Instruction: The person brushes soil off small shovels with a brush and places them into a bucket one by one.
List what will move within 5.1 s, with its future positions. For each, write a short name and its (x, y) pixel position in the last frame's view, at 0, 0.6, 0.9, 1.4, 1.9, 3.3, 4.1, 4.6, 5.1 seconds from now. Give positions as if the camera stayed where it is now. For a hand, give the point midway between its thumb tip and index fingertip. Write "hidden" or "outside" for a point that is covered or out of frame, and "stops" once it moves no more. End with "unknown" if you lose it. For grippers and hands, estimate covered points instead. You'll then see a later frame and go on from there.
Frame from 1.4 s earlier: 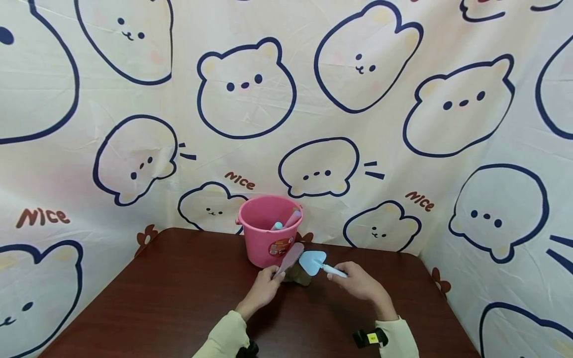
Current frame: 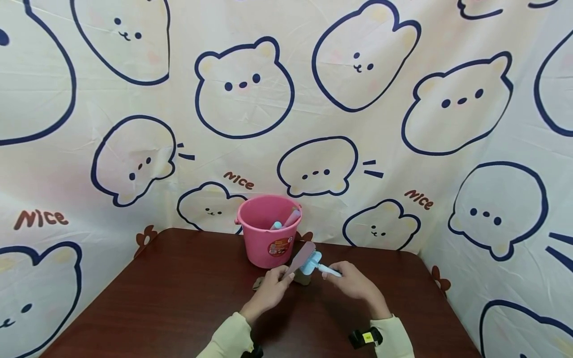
light blue toy shovel: (317, 265) (317, 262) (317, 264) (317, 267) (317, 269) (318, 265) (324, 251) (313, 231) (286, 212)
mauve pink brush: (300, 260) (289, 257) (287, 256) (299, 257) (307, 262) (291, 259) (292, 262) (298, 272) (299, 291)
left hand: (288, 276) (278, 274) (276, 273) (287, 274) (295, 280) (281, 276) (279, 278) (283, 286) (282, 300)
right hand: (319, 278) (321, 277) (320, 278) (318, 281) (317, 281) (321, 280) (329, 269) (314, 242) (286, 219)

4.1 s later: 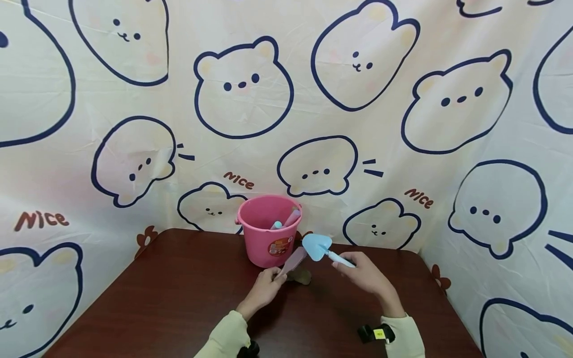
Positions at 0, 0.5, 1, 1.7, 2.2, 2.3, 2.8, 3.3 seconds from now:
light blue toy shovel: (324, 251) (313, 230) (286, 212) (276, 214) (276, 225) (275, 227) hidden hidden
mauve pink brush: (292, 262) (298, 272) (299, 291) (298, 295) stops
left hand: (280, 278) (283, 285) (283, 300) (282, 303) stops
right hand: (329, 269) (314, 241) (286, 218) (272, 216) (272, 219) stops

